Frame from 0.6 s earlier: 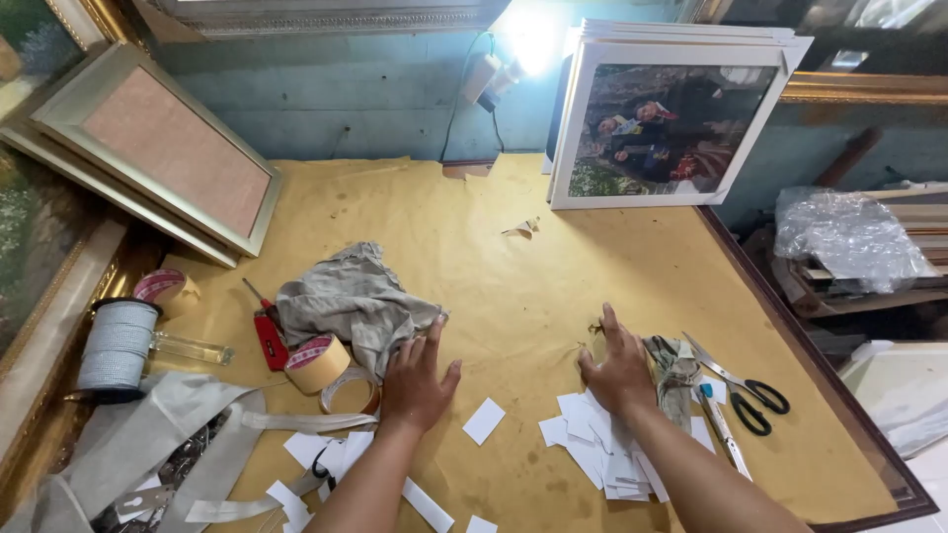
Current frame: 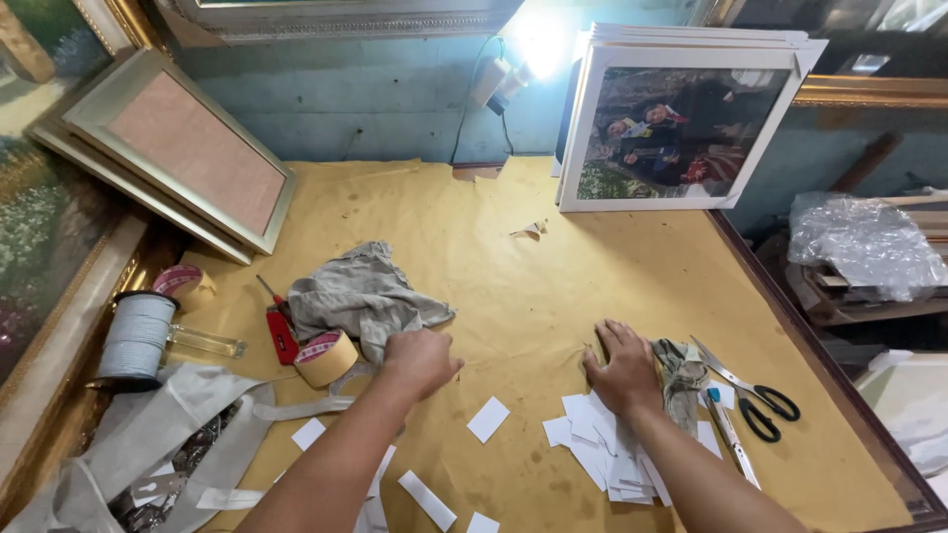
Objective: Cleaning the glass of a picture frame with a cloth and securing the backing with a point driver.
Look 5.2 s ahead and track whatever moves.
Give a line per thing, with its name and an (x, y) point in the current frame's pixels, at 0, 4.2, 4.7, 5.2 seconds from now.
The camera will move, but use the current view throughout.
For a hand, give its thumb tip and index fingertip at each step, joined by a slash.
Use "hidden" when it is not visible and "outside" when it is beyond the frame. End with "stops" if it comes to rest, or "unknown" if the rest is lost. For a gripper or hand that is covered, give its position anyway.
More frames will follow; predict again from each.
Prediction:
gold picture frame with glass: (190, 152) (208, 118) (281, 83) (616, 197)
left hand: (459, 361)/(445, 348) (140, 50)/(126, 43) (265, 63)/(254, 65) (453, 246)/(453, 253)

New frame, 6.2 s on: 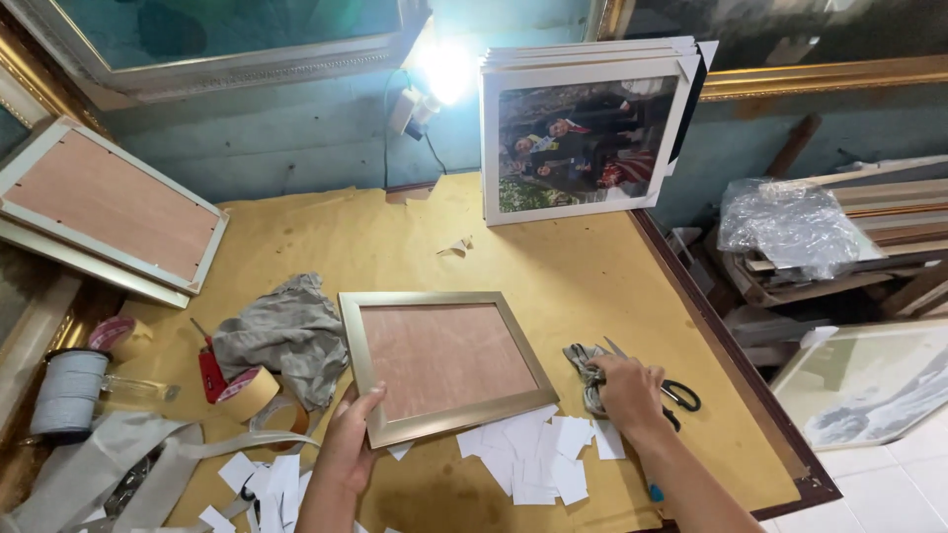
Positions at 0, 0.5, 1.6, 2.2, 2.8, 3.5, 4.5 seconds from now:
gold picture frame with glass: (443, 360) (445, 353) (445, 365) (446, 364) (442, 376) (429, 385) (439, 380)
small gray wiping cloth: (588, 375) (413, 420) (517, 395) (469, 392) (453, 379) (478, 337) (403, 399)
left hand: (382, 385)/(383, 377) (367, 359)/(414, 370) (342, 375)/(385, 350) (343, 376)/(388, 352) (323, 403)/(378, 374) (342, 411)/(388, 392) (350, 409)/(389, 395)
right hand: (624, 385)/(587, 364) (440, 428)/(422, 405) (504, 402)/(515, 362) (455, 407)/(456, 363) (420, 406)/(433, 356) (445, 347)/(469, 314) (376, 441)/(390, 382)

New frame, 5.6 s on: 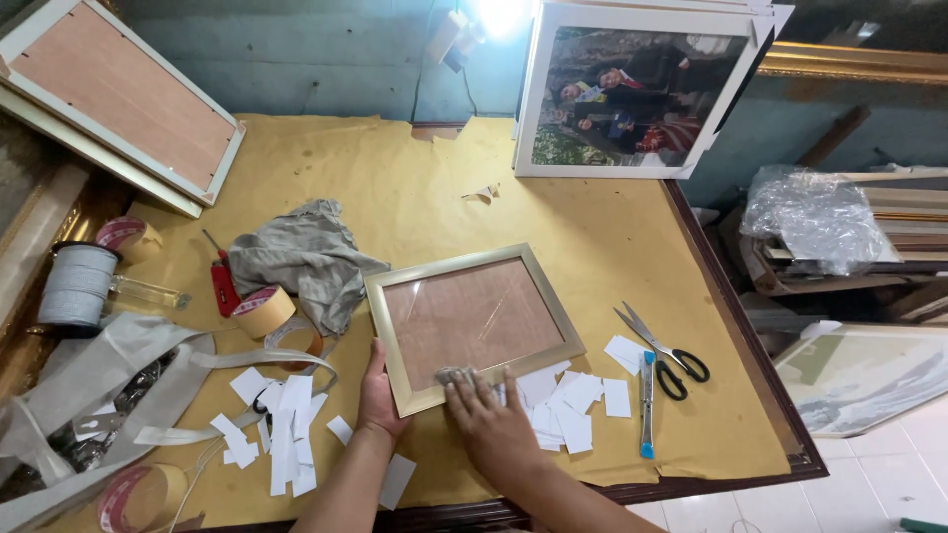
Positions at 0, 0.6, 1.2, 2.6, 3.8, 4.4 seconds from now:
small gray wiping cloth: (462, 383) (513, 370) (435, 387) (440, 380) (529, 369) (410, 404)
right hand: (468, 428)/(444, 385) (526, 408)/(501, 364) (441, 432)/(424, 394) (424, 428)/(420, 385) (538, 422)/(523, 374) (407, 454)/(393, 412)

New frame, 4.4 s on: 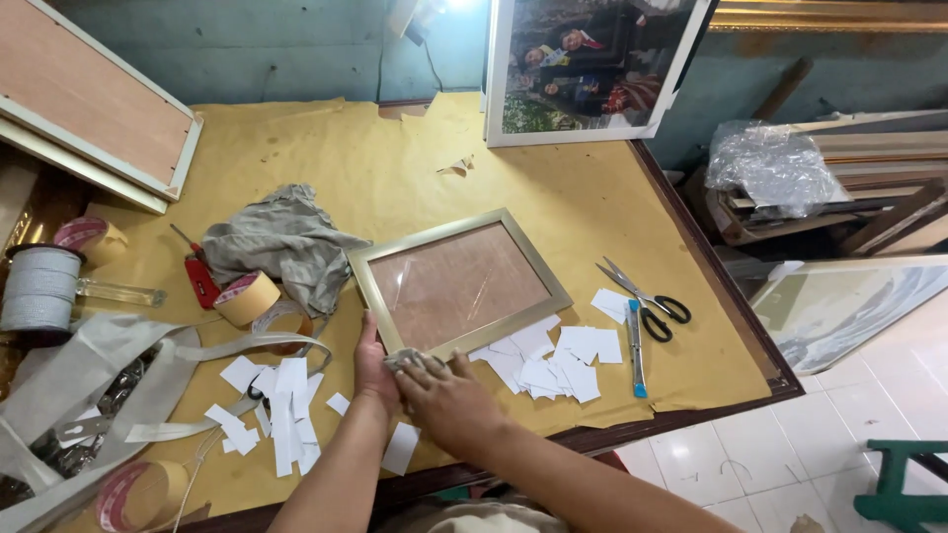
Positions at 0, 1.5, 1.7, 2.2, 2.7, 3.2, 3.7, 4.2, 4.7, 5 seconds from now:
small gray wiping cloth: (409, 364) (475, 337) (416, 367) (549, 300) (482, 270) (415, 297) (480, 255) (504, 263) (442, 302) (520, 261)
left hand: (374, 313)/(404, 308) (375, 308)/(406, 296) (373, 315)/(403, 307) (373, 304)/(401, 294) (372, 303)/(405, 293) (374, 295)/(408, 282) (372, 302)/(404, 290) stops
right hand: (411, 412)/(393, 374) (480, 381)/(463, 348) (420, 413)/(401, 382) (551, 333)/(541, 300) (455, 299)/(467, 263) (399, 355)/(404, 307) (450, 286)/(470, 249) (482, 275)/(499, 250) (425, 349)/(428, 304) (491, 281)/(514, 255)

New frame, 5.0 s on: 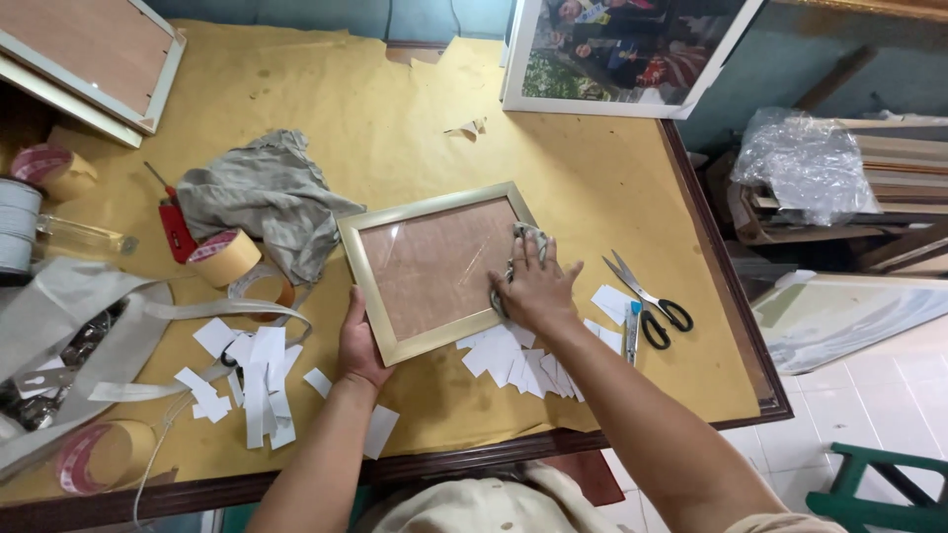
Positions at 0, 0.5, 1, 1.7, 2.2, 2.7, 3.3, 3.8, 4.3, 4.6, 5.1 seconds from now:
small gray wiping cloth: (523, 253) (502, 250) (393, 244) (418, 234) (391, 278) (544, 272) (541, 304) (392, 347) (557, 303) (398, 334) (530, 261)
left hand: (355, 283)/(388, 271) (356, 285)/(406, 276) (352, 286)/(396, 277) (351, 283)/(403, 274) (353, 286)/(395, 270) (352, 282)/(390, 272) (353, 288)/(392, 278) (355, 287)/(398, 300) (357, 287)/(394, 276) (363, 299)/(399, 296) (358, 289)/(394, 279)
right hand: (489, 272)/(517, 243) (473, 271)/(490, 229) (364, 285)/(375, 235) (390, 272)/(403, 221) (362, 336)/(373, 275) (502, 305)/(532, 267) (498, 343)/(527, 301) (365, 433)/(376, 357) (516, 314)/(550, 293) (368, 426)/(384, 353) (488, 287)/(518, 257)

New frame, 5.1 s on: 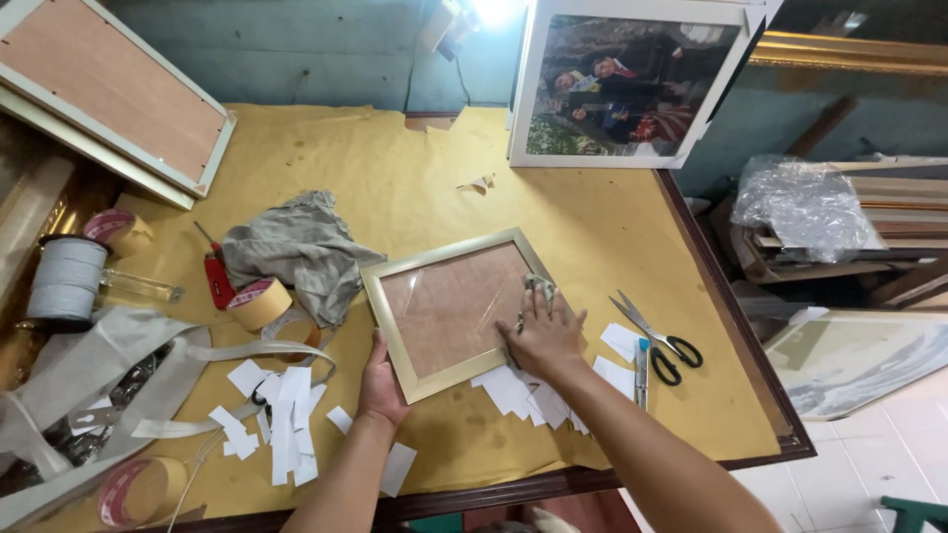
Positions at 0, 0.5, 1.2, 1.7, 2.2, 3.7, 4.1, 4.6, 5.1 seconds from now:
gold picture frame with glass: (467, 309) (464, 307) (466, 306) (471, 275) (458, 266) (444, 256) stops
small gray wiping cloth: (536, 298) (473, 289) (476, 290) (566, 311) (510, 341) (523, 308) (532, 324) (525, 318) (523, 319)
left hand: (379, 326)/(411, 317) (373, 326)/(408, 314) (373, 326)/(415, 315) (352, 289)/(386, 277) (490, 321)/(477, 325) (448, 280)/(457, 282) (449, 269)/(450, 277) (442, 273)/(439, 286) (418, 267)/(432, 267)
right hand: (498, 322)/(526, 295) (447, 324)/(458, 281) (450, 322)/(461, 281) (562, 279)/(559, 296) (519, 316)/(513, 316) (522, 318)/(524, 292) (544, 337)/(530, 303) (536, 345)/(529, 313) (538, 347)/(523, 315)

